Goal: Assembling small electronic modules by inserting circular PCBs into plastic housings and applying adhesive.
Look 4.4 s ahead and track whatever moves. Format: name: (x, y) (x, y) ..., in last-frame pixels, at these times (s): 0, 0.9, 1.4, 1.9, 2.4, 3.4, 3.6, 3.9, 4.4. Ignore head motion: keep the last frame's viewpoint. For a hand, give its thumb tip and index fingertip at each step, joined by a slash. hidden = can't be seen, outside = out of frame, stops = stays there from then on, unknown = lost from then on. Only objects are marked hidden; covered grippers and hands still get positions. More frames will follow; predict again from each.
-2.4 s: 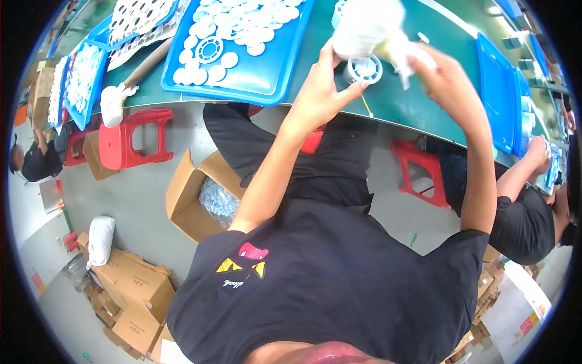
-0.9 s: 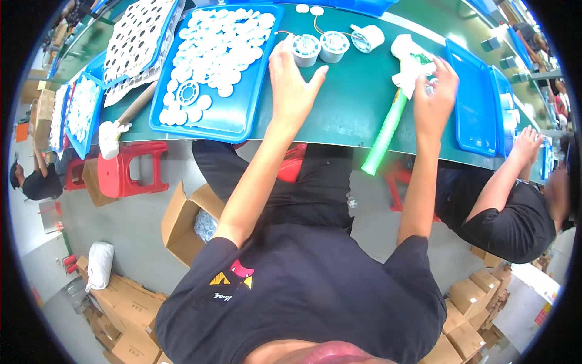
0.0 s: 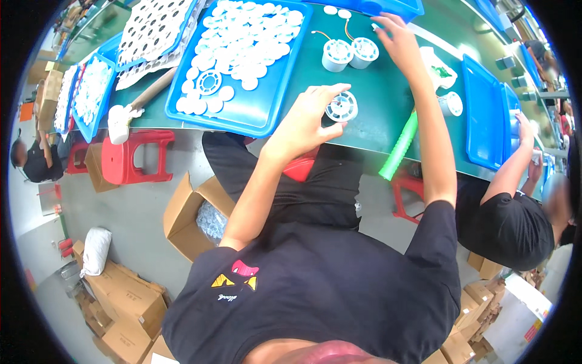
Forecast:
white cylindrical housing with wire: (340, 106) (344, 100) (350, 103) (351, 104) (351, 105) (351, 107) (349, 103) (344, 109) (351, 110)
small white round pad: (375, 26) (382, 76) (360, 99) (355, 100) hidden hidden hidden hidden hidden
white plastic disc: hidden hidden hidden hidden (261, 69) (353, 102) (353, 99) hidden hidden
white slotted plastic ring: hidden hidden hidden hidden hidden (382, 98) (377, 96) (368, 99) (351, 106)
left hand: (340, 121)/(346, 81) (356, 135)/(342, 93) (354, 126)/(355, 95) (353, 120)/(351, 89) (362, 108)/(354, 87) (358, 121)/(347, 92) (353, 120)/(343, 90) (348, 118)/(341, 87) (345, 122)/(342, 90)
right hand: (378, 28)/(375, 17) (385, 86)/(385, 70) (361, 109)/(364, 92) (359, 110)/(361, 94) (270, 86)/(260, 72) (381, 108)/(391, 91) (375, 105)/(386, 86) (371, 103)/(387, 80) (351, 125)/(361, 90)

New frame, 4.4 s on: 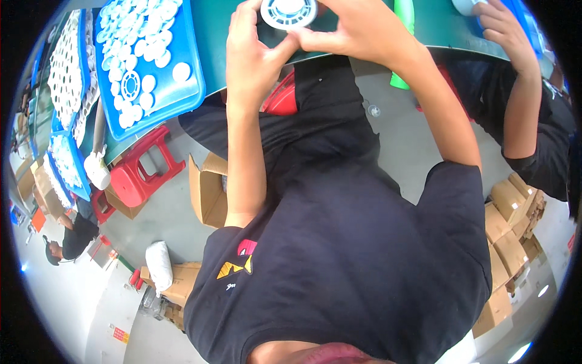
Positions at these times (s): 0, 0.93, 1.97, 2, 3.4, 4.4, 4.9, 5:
green-handled mallet with white wrapped head: (405, 18) (405, 18) outside outside (395, 49) (358, 9) outside outside
white cylindrical housing with wire: (287, 14) (315, 13) (317, 13) (316, 13) (300, 26) (302, 8) (310, 5) (308, 6)
white slotted plastic ring: (289, 8) (315, 9) (317, 9) (316, 9) (300, 24) (302, 6) (311, 2) (309, 4)
left hand: (297, 30)/outside (308, 40)/(288, 3) (328, 28)/outside (327, 29)/outside (302, 48)/(263, 9) (303, 29)/outside (301, 25)/outside (294, 28)/outside
right hand: (298, 32)/outside (305, 37)/outside outside outside (378, 80)/(374, 66) (365, 47)/(363, 38) (372, 22)/(363, 9) (369, 23)/(362, 8)

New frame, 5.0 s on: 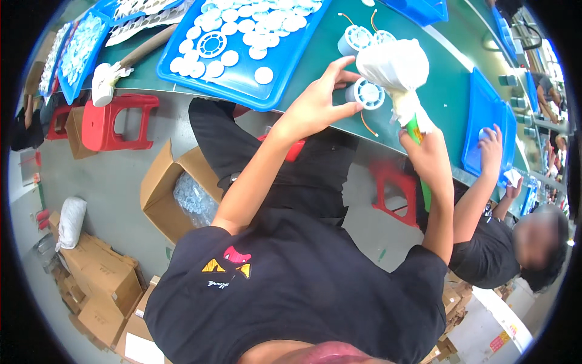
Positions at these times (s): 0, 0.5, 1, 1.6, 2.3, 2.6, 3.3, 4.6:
green-handled mallet with white wrapped head: (404, 98) (400, 118) (419, 120) stops
white cylindrical housing with wire: (366, 93) (442, 111) stops
white cylindrical housing with wire: (355, 40) (355, 40) (351, 82) (349, 86) (350, 87) (354, 89) hidden (346, 81)
small white round pad: hidden hidden outside outside (361, 72) (358, 80) hidden hidden
white slotted plastic ring: (369, 93) (444, 111) stops
white slotted plastic ring: (212, 45) (212, 45) (212, 45) (212, 45) (212, 45) (212, 45) (212, 41) (347, 77)
left hand: (362, 107)/(353, 59) (360, 75)/(345, 39) (358, 99)/(345, 49) (357, 104)/(356, 69) (356, 104)/(348, 69) (360, 103)/(353, 71) (357, 91)/(354, 79) (347, 98)/(339, 70)
right hand: (403, 130)/(403, 119) (400, 142)/(408, 131) (348, 75)/(356, 62) outside (364, 74)/(356, 68) (363, 82)/(362, 77) (210, 50)/(212, 36) (335, 88)/(361, 64)

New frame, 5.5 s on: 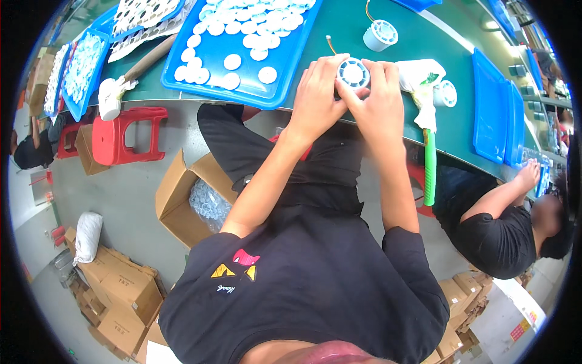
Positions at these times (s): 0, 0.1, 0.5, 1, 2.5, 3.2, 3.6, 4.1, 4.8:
green-handled mallet with white wrapped head: (425, 111) (425, 111) (421, 105) (408, 102) (388, 52) (352, 96) (356, 88) hidden hidden
white cylindrical housing with wire: (351, 76) (341, 77) (345, 77) (346, 75) (352, 74) (401, 55) stops
white slotted plastic ring: (353, 74) (343, 73) (347, 74) (348, 72) (354, 74) (391, 72) hidden hidden hidden
left hand: (361, 91)/(345, 57) (356, 92)/(336, 58) (359, 94)/(340, 58) (355, 94)/(335, 47) (356, 89)/(323, 39) (249, 166)/(246, 157) (234, 182)/(232, 179) (259, 194)/(264, 196) (285, 205)/(296, 204)
right hand: (339, 84)/(365, 65) (369, 86)/(395, 70) (422, 118)/(414, 125) (415, 113)/(400, 123) (411, 66)/(413, 71) (378, 114)/(383, 101) (394, 93)/(407, 79) (199, 212)/(198, 207) (235, 168)/(229, 159)

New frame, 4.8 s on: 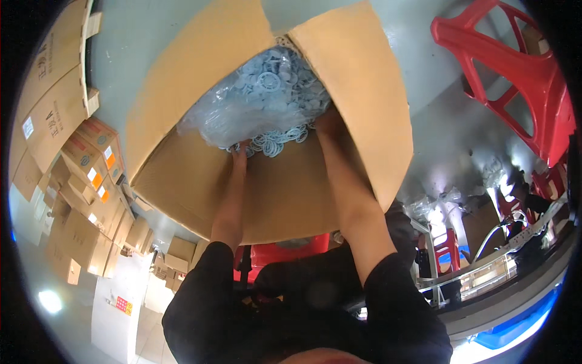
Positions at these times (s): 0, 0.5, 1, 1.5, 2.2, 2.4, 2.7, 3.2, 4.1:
bunch of white slotted plastic rings: (276, 139) (285, 137) (294, 143) (281, 148) (268, 268) (337, 353) outside (359, 359) (364, 341)
left hand: (242, 140)/(239, 141) (249, 130)/(241, 130) (271, 132)/(272, 128) (264, 125)/(275, 124) (231, 223)/(243, 192) (327, 359)/(336, 324) outside (368, 357)/(375, 348) (379, 349)/(382, 345)
right hand: (322, 108)/(338, 101) (319, 110)/(333, 110) (305, 118)/(313, 124) (279, 122)/(293, 123) (275, 240)/(264, 218) (352, 337)/(348, 322) outside (357, 357)/(363, 353) (369, 346)/(364, 338)

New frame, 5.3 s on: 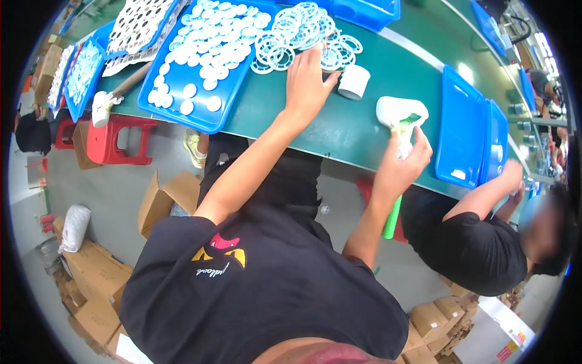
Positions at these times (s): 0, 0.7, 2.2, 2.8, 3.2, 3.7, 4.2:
green-handled mallet with white wrapped head: (402, 138) (382, 134) stops
white cylindrical housing with wire: (354, 82) (404, 74) hidden hidden hidden hidden hidden
white cylindrical housing with wire: (329, 59) (311, 85) (297, 113) (290, 111) (286, 108) (280, 104) (280, 102)
white plastic disc: (214, 104) (214, 104) hidden hidden (228, 100) (278, 105) (278, 100)
left hand: (339, 74)/(321, 43) (317, 103)/(304, 67) (305, 129)/(292, 91) (297, 130)/(283, 94) (290, 126)/(280, 95) (289, 122)/(275, 85) (288, 114)/(286, 92)
right hand: (399, 133)/(417, 127) (394, 77)/(419, 80) (214, 125)/(221, 109) (209, 132)/(214, 116) (231, 107)/(228, 95) (292, 91)/(290, 79) (319, 93)/(331, 87)

